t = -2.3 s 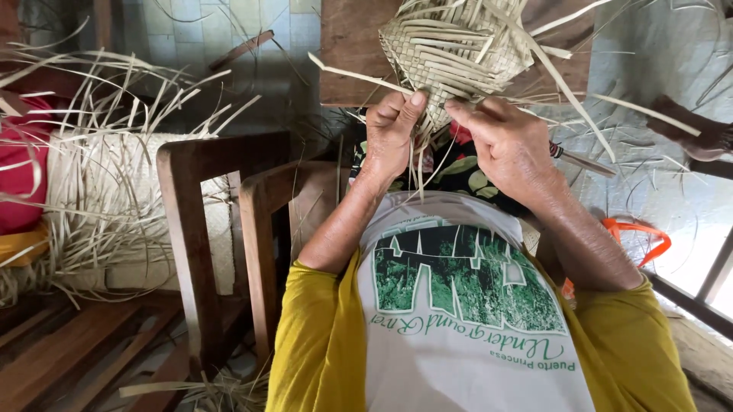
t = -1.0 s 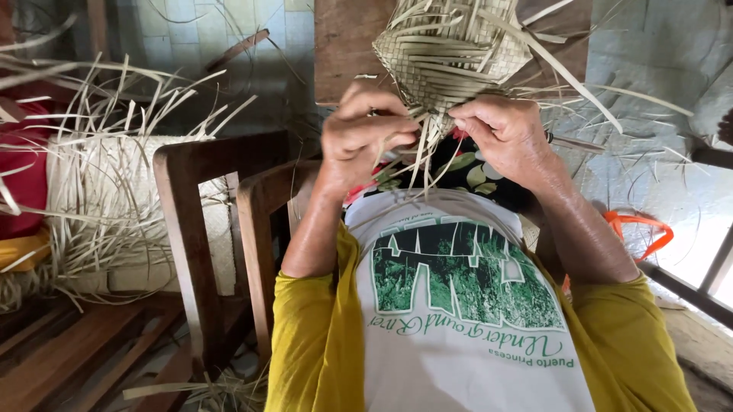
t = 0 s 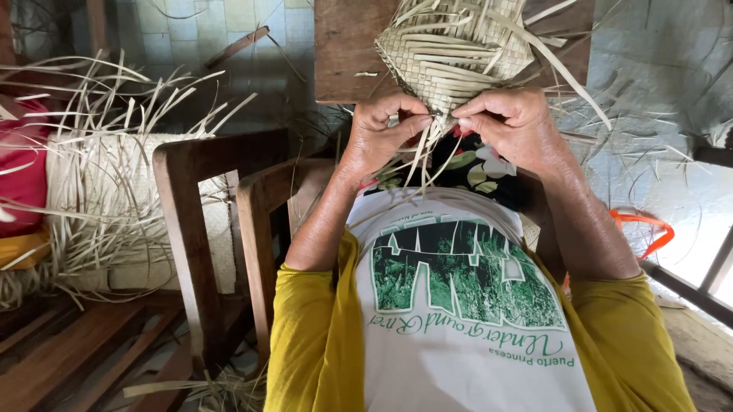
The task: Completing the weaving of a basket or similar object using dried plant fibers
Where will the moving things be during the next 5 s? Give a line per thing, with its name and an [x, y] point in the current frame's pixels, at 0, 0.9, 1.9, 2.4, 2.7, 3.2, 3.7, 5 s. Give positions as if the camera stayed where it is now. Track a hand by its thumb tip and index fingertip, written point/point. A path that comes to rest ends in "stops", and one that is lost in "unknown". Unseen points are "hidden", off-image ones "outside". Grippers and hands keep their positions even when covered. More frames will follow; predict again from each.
partly woven straw basket: [452, 51] [448, 52] [441, 51] [439, 50] [436, 51] [435, 51] [434, 48] [408, 36]
left hand: [435, 122]/[430, 117] [430, 126]/[425, 123] [432, 122]/[426, 119] [429, 119]/[423, 114] [428, 124]/[421, 120] [423, 123]/[416, 126] [431, 115]/[414, 115] [410, 96]/[401, 111]
right hand: [459, 118]/[453, 112] [457, 123]/[454, 117] [455, 121]/[453, 116] [447, 125]/[446, 115] [449, 124]/[447, 115] [449, 121]/[449, 117] [445, 121]/[444, 114] [432, 115]/[403, 102]

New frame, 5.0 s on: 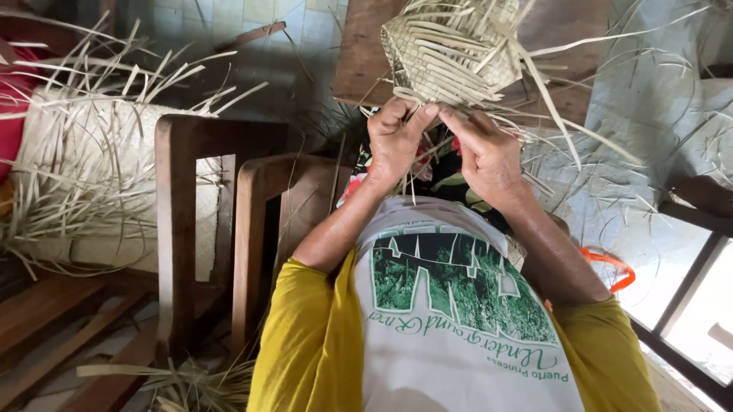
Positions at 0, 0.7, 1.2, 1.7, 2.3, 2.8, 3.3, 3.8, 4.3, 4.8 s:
partly woven straw basket: [451, 49] [460, 61] [495, 83] [492, 83] [489, 79] stops
small metal weaving knife: hidden hidden [601, 190] [597, 196] [567, 183] [584, 171] stops
left hand: [441, 105]/[429, 118] [445, 123]/[433, 114] [453, 92]/[449, 120] [457, 106]/[441, 133] [460, 111]/[447, 136] [452, 131]/[462, 123] [443, 127]/[458, 119] [465, 126]/[465, 121] [459, 121]/[456, 121] [456, 121]/[450, 127]
right hand: [460, 127]/[436, 109] [543, 168]/[537, 146] [502, 140]/[486, 130] [499, 147]/[476, 130] [480, 135]/[468, 128] [485, 133]/[479, 131] stops

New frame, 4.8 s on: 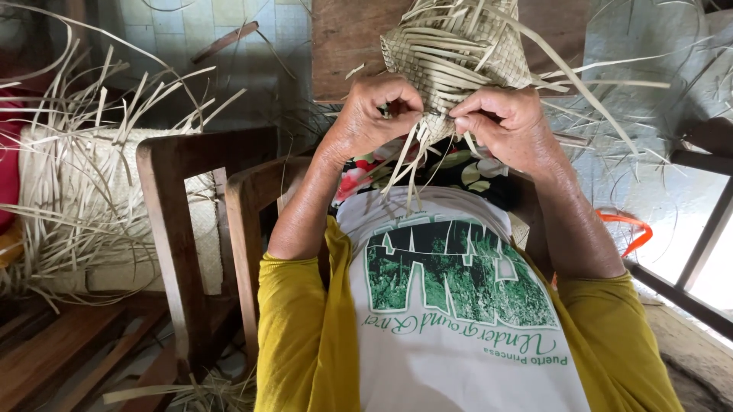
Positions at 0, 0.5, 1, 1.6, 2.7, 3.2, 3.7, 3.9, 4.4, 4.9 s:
partly woven straw basket: [455, 57] [457, 55] [450, 46] [430, 46] [444, 48] [446, 47] [445, 48] [448, 46] [443, 43] [446, 39]
small metal weaving knife: [565, 142] [561, 144] [556, 145] [579, 172] [565, 155] [570, 164] [575, 136] [584, 117] [554, 134] [560, 127]
left hand: [423, 110]/[417, 118] [388, 95]/[377, 96] [436, 103]/[430, 95] [404, 84]/[395, 98] [424, 96]/[425, 101] [423, 104]/[427, 102] [428, 109]/[429, 113] [423, 107]/[423, 119] [431, 110]/[430, 125] [416, 104]/[431, 92]
right hand: [455, 117]/[450, 115] [457, 112]/[456, 107] [463, 111]/[440, 101] [492, 124]/[466, 103] [462, 116]/[439, 104] [465, 119]/[438, 106] [459, 115]/[436, 111] [463, 109]/[437, 110] [445, 114]/[437, 110] [448, 102]/[442, 101]

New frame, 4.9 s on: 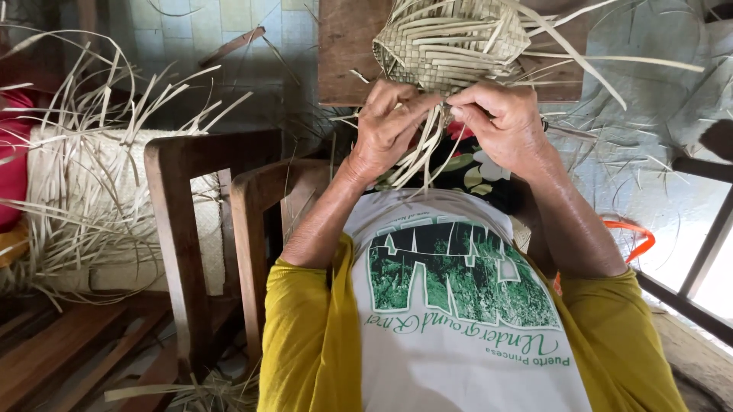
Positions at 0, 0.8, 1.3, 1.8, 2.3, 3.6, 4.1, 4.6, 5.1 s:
partly woven straw basket: [450, 45] [453, 46] [454, 44] [454, 45] [453, 45] [451, 41] [433, 39] [420, 41] [417, 38]
small metal weaving knife: [561, 130] [558, 130] [562, 130] [565, 131] [566, 133] [576, 136] [565, 144] [549, 161] [553, 161]
left hand: [420, 107]/[435, 96] [446, 172]/[452, 166] [428, 109]/[427, 105] [428, 108]/[429, 102] [433, 106]/[430, 98] [440, 101]/[418, 117] [402, 124]/[396, 78] [407, 93]/[403, 111] [417, 98]/[402, 88]
right hand: [452, 106]/[446, 105] [450, 104]/[446, 104] [452, 105]/[449, 104] [452, 104]/[450, 106] [452, 107]/[447, 107] [481, 112]/[446, 105] [474, 114]/[440, 99] [457, 114]/[425, 100] [468, 121]/[435, 105]

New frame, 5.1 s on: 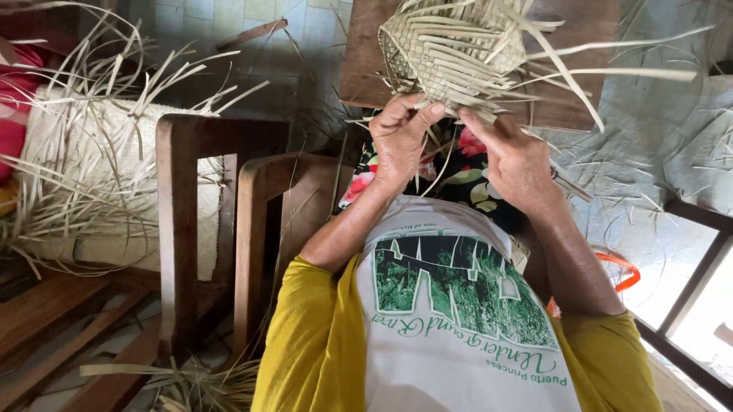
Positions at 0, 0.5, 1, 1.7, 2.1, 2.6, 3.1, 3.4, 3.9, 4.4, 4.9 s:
partly woven straw basket: [452, 49] [451, 45] [453, 53] [487, 77] [486, 81] [489, 78] [491, 77] [496, 78] stops
small metal weaving knife: [568, 184] [591, 208] [591, 201] [590, 190] [584, 195] [586, 204] [576, 187] [585, 184] [585, 181] stops
left hand: [445, 107]/[432, 95] [432, 95]/[418, 86] [435, 116]/[422, 92] [459, 112]/[452, 137] [449, 112]/[443, 136] [458, 113]/[447, 138] [458, 113]/[449, 135] [460, 137]/[472, 126] [468, 144]/[466, 142] [467, 138]/[463, 128] [476, 135]/[469, 113]
right hand: [489, 136]/[461, 116] [516, 159]/[488, 132] [530, 171]/[508, 148] [492, 141]/[470, 123] [486, 143]/[467, 125] [495, 146]/[471, 127] [484, 132]/[473, 128] [490, 135]/[482, 132] [488, 136]/[481, 133] [488, 136]/[482, 132] [484, 131]/[479, 130]

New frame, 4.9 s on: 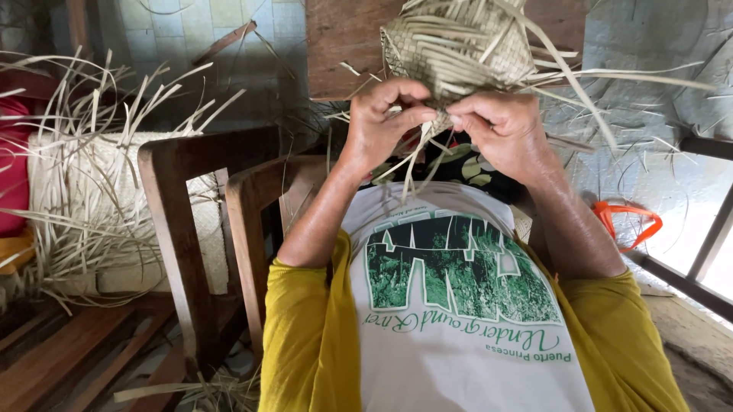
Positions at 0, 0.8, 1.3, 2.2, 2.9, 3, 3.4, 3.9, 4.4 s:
partly woven straw basket: [457, 53] [454, 41] [456, 43] [440, 42] [438, 44] stops
small metal weaving knife: [566, 141] [551, 149] [550, 158] [562, 156] [594, 200] [591, 196] [581, 179] [566, 155] [571, 147]
left hand: [443, 116]/[432, 94] [434, 103]/[428, 98] [433, 99]/[429, 108] [428, 91]/[417, 97] [399, 76]/[398, 93] [406, 90]/[407, 80] [426, 93]/[424, 85] [406, 86]/[399, 113] [409, 85]/[396, 118]
right hand: [453, 110]/[446, 110] [456, 106]/[436, 93] [455, 111]/[435, 96] [477, 116]/[446, 97] [510, 144]/[494, 125] [516, 146]/[505, 128] [497, 144]/[500, 120] [460, 108]/[437, 94] [466, 114]/[439, 98]

